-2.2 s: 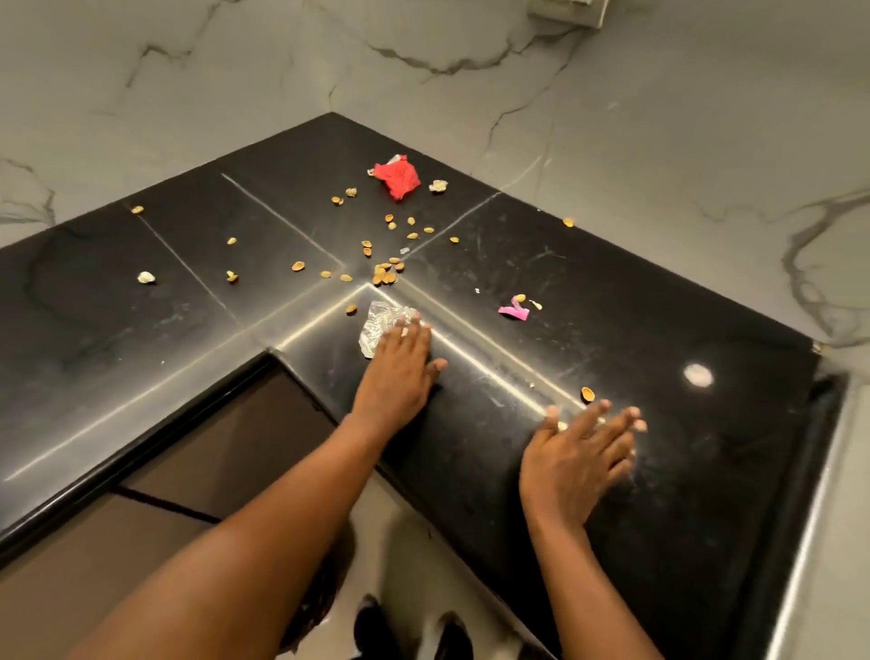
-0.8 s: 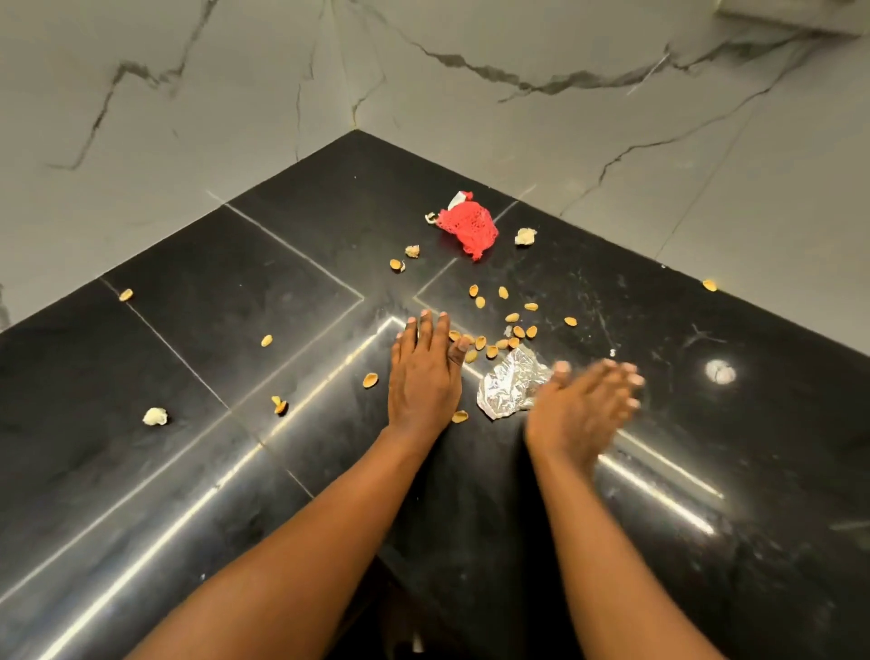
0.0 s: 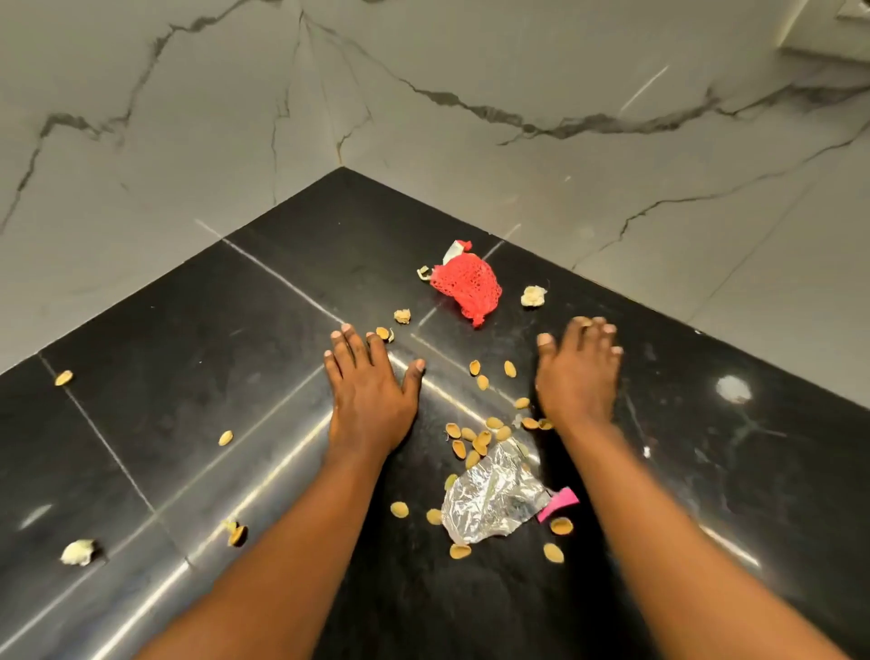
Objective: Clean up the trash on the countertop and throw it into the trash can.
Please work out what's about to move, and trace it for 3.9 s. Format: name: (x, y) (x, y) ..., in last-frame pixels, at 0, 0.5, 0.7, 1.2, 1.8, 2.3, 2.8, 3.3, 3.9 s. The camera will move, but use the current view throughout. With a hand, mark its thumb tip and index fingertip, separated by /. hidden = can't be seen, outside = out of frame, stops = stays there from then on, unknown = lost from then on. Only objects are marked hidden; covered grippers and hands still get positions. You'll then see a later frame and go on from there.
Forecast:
red mesh net: (468, 283) (450, 282) (403, 337) (446, 409) (438, 438) (344, 450) (295, 479) (293, 493) (317, 491)
crumpled aluminum foil: (493, 494) (493, 494) (493, 494) (493, 494) (447, 501) (297, 588) stops
pink plastic scrap: (557, 504) (557, 504) (557, 504) (557, 504) hidden hidden (346, 525) stops
bunch of pistachio shells: (481, 435) (481, 435) (481, 435) (487, 433) (496, 426) (392, 410) (308, 428) (344, 469) (344, 469)
crumpled cream scrap: (533, 295) hidden hidden hidden (469, 408) (297, 441) stops
left hand: (416, 358)/(372, 334) (405, 349)/(357, 320) (394, 342)/(355, 313) (412, 368)/(422, 352) (404, 417)/(405, 391) (71, 502)/(57, 488) (220, 437)/(204, 406) (112, 365)/(74, 351) (267, 475)/(281, 429)
right hand: (551, 334)/(585, 319) (430, 258)/(428, 245) (398, 321)/(383, 305) (470, 376)/(456, 358) (479, 454)/(533, 424) (386, 408)/(411, 380) (296, 418)/(292, 394) (341, 364)/(339, 339) (346, 418)/(320, 402)

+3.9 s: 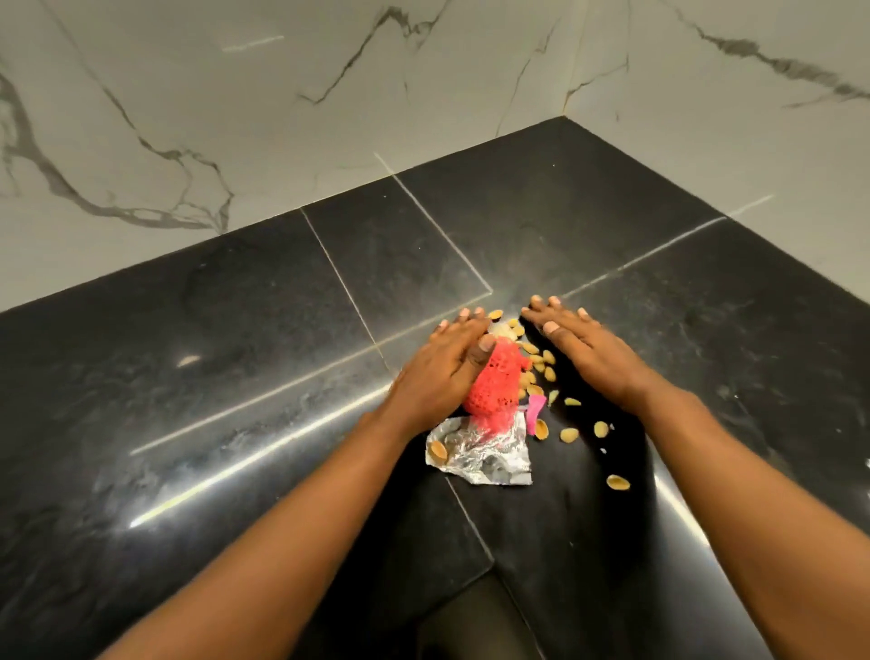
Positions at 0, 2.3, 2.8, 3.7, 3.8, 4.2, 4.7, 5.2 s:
red mesh net: (498, 382) (500, 296) (674, 326) (715, 420) (741, 450) outside outside outside
crumpled aluminum foil: (481, 450) (501, 389) (549, 409) (526, 373) (523, 369) (441, 499) (373, 607) outside
bunch of pistachio shells: (536, 370) hidden (629, 372) (666, 461) (691, 496) outside outside hidden
left hand: (491, 341)/(492, 317) (432, 336)/(429, 311) (587, 431)/(550, 346) (519, 353)/(515, 364) (503, 337)/(507, 367) outside outside outside
right hand: (549, 327)/(525, 307) (489, 323)/(492, 330) (626, 317)/(620, 338) (662, 393)/(646, 413) (687, 416)/(671, 438) outside outside outside

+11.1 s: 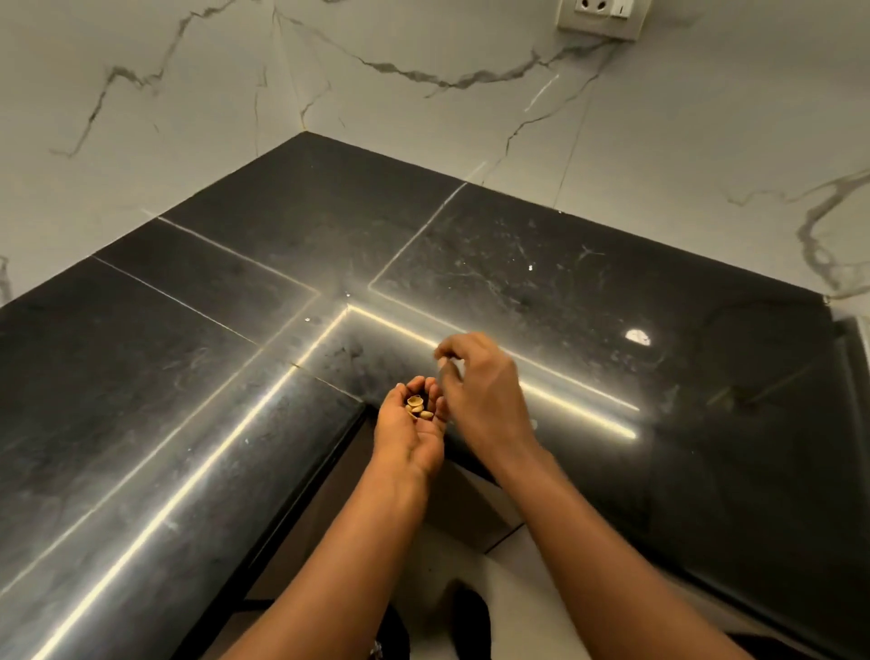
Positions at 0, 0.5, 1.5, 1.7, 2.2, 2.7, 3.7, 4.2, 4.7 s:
small handful of pistachio shells: (419, 406) (387, 454) hidden hidden hidden hidden hidden hidden hidden
left hand: (408, 385)/(423, 382) (367, 439)/(384, 432) (359, 615)/(377, 582) outside/(399, 640) outside outside/(336, 644) outside outside outside
right hand: (448, 359)/(438, 356) (485, 262)/(516, 250) (349, 631)/(328, 600) outside/(349, 655) outside (368, 644)/(372, 626) (415, 640)/(416, 633) outside outside

